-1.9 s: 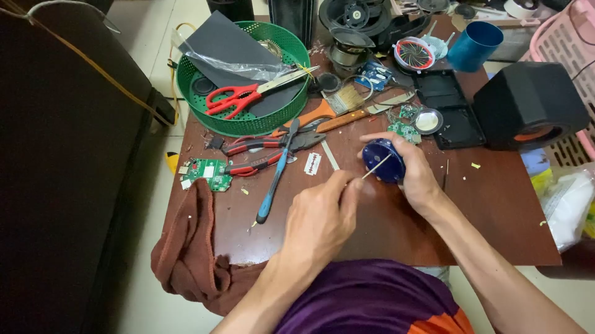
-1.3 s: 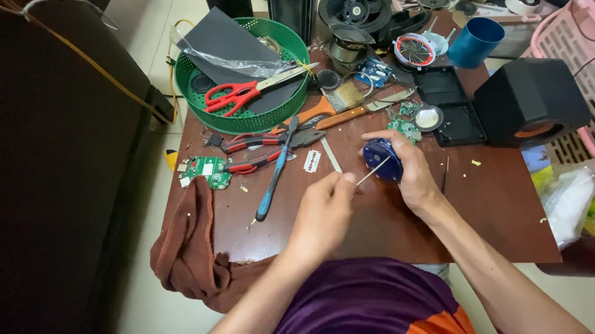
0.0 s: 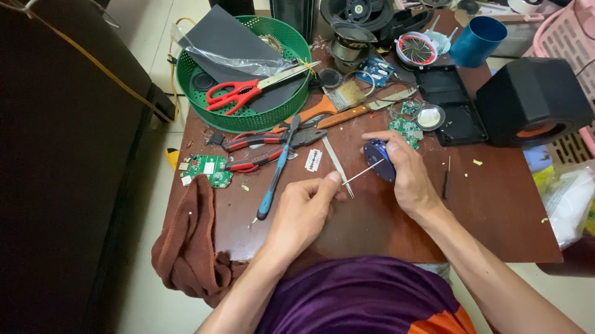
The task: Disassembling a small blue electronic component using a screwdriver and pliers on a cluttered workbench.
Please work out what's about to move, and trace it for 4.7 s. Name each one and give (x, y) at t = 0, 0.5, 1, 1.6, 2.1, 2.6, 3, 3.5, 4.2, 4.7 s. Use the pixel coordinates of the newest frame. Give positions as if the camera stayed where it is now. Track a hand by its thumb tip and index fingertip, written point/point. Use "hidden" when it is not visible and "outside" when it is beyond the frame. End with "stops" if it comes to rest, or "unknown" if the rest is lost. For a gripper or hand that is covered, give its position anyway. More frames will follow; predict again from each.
left hand: (340, 177)/(342, 210) (339, 178)/(338, 212) (339, 186)/(337, 191) (335, 184)/(338, 195) (335, 182)/(334, 200) (334, 192)/(330, 195) (332, 195)/(323, 188) (332, 194)/(322, 186) (330, 171)/(333, 201) (328, 170)/(329, 202)
right hand: (389, 146)/(360, 139) (390, 142)/(361, 135) (392, 146)/(368, 128) (390, 161)/(378, 125) (390, 166)/(380, 127) (394, 169)/(381, 128) (387, 166)/(375, 129) (386, 167)/(374, 130) (388, 159)/(374, 128) (385, 151)/(369, 128)

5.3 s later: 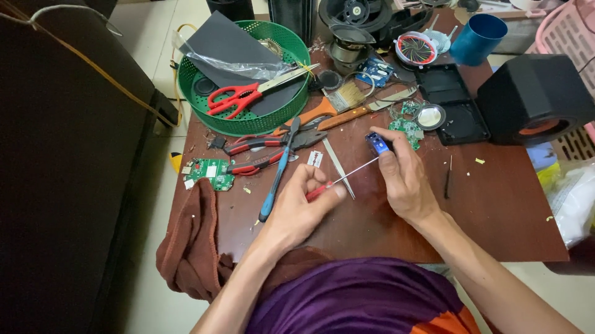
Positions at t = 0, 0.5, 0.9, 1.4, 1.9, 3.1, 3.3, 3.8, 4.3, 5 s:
left hand: (341, 193)/(323, 186) (338, 191)/(322, 189) (336, 188)/(323, 185) (338, 183)/(330, 188) (329, 181)/(331, 202) (303, 160)/(315, 182) (303, 162)/(315, 184) (308, 162)/(322, 179) (314, 164)/(320, 186) (316, 165)/(320, 186)
right hand: (387, 151)/(372, 129) (383, 149)/(368, 128) (382, 150)/(378, 129) (382, 148)/(386, 134) (383, 159)/(363, 130) (322, 163)/(322, 160) (323, 164)/(326, 161) (468, 127)/(467, 128) (389, 153)/(393, 142) (451, 121)/(449, 121)

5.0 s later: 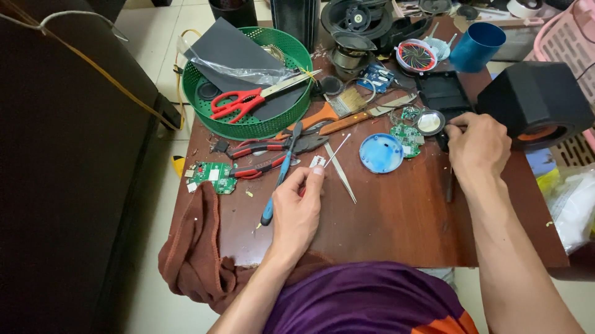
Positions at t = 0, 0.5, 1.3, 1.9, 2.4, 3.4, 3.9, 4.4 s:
left hand: (319, 169)/(323, 189) (319, 170)/(324, 189) (319, 172)/(327, 182) (317, 183)/(328, 173) (315, 176)/(320, 169) (330, 180)/(338, 172) (332, 179)/(338, 169) (327, 177)/(335, 167)
right hand: (451, 127)/(450, 126) (469, 141)/(469, 139) (411, 154)/(422, 131) (385, 178)/(377, 138) (398, 134)/(378, 144) (392, 130)/(380, 148) (401, 124)/(384, 137) (395, 135)/(379, 141)

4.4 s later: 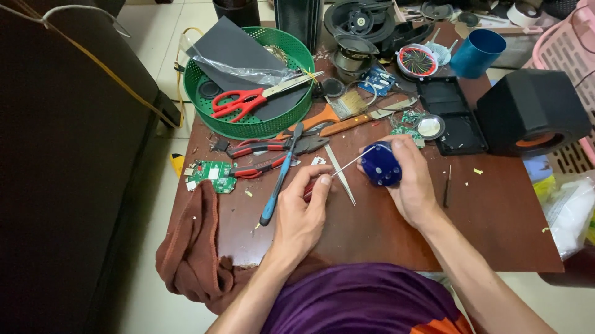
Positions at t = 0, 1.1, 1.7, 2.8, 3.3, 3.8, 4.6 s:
left hand: (326, 178)/(334, 169) (333, 185)/(324, 186) (338, 186)/(333, 191) (325, 172)/(326, 197) (338, 175)/(324, 170) (336, 185)/(320, 174) (321, 165)/(321, 196)
right hand: (394, 139)/(378, 145) (383, 148)/(369, 146) (388, 150)/(383, 145) stops

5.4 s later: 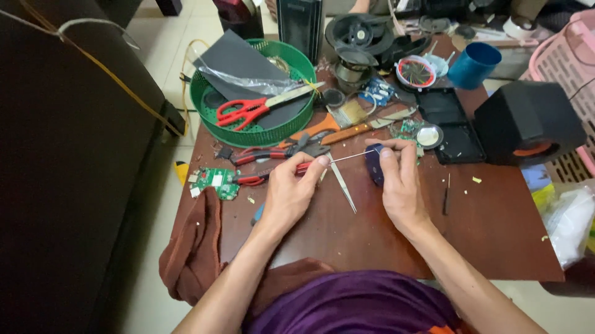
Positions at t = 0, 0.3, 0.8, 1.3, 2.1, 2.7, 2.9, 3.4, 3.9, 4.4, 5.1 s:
left hand: (324, 162)/(321, 173) (316, 162)/(316, 150) (309, 141)/(314, 143) (321, 145)/(319, 128) (344, 140)/(339, 133) (342, 136)/(342, 149) (338, 136)/(335, 139) (337, 138)/(336, 146) (333, 139)/(332, 147) (337, 139)/(336, 145) (341, 143)/(339, 151)
right hand: (385, 151)/(382, 149) (376, 144)/(376, 139) (376, 143)/(375, 141) (365, 149)/(369, 144) (363, 151)/(371, 145) (364, 150)/(370, 147) (362, 152)/(366, 149) (360, 153)/(364, 150) (384, 140)/(370, 149) (374, 154)/(379, 140) (393, 153)/(396, 157)

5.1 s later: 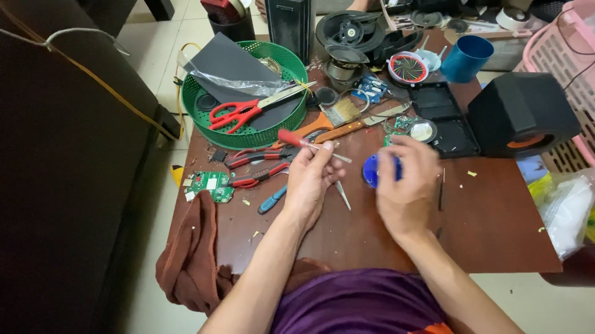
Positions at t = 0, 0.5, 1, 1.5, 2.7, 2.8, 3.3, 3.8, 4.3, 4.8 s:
left hand: (331, 144)/(330, 151) (343, 160)/(346, 144) (329, 154)/(331, 156) (347, 159)/(348, 162) (358, 168)/(359, 168) (368, 174)/(366, 169) (337, 187)/(336, 178) (340, 187)/(332, 176) (335, 185)/(336, 193) (342, 189)/(336, 196)
right hand: (383, 152)/(386, 155) (443, 150)/(447, 140) (362, 191)/(401, 160) (363, 180)/(386, 135) (363, 180)/(384, 134) (361, 178)/(382, 132) (369, 170)/(377, 149) (385, 158)/(378, 143) (384, 156)/(374, 143) (378, 160)/(369, 141)

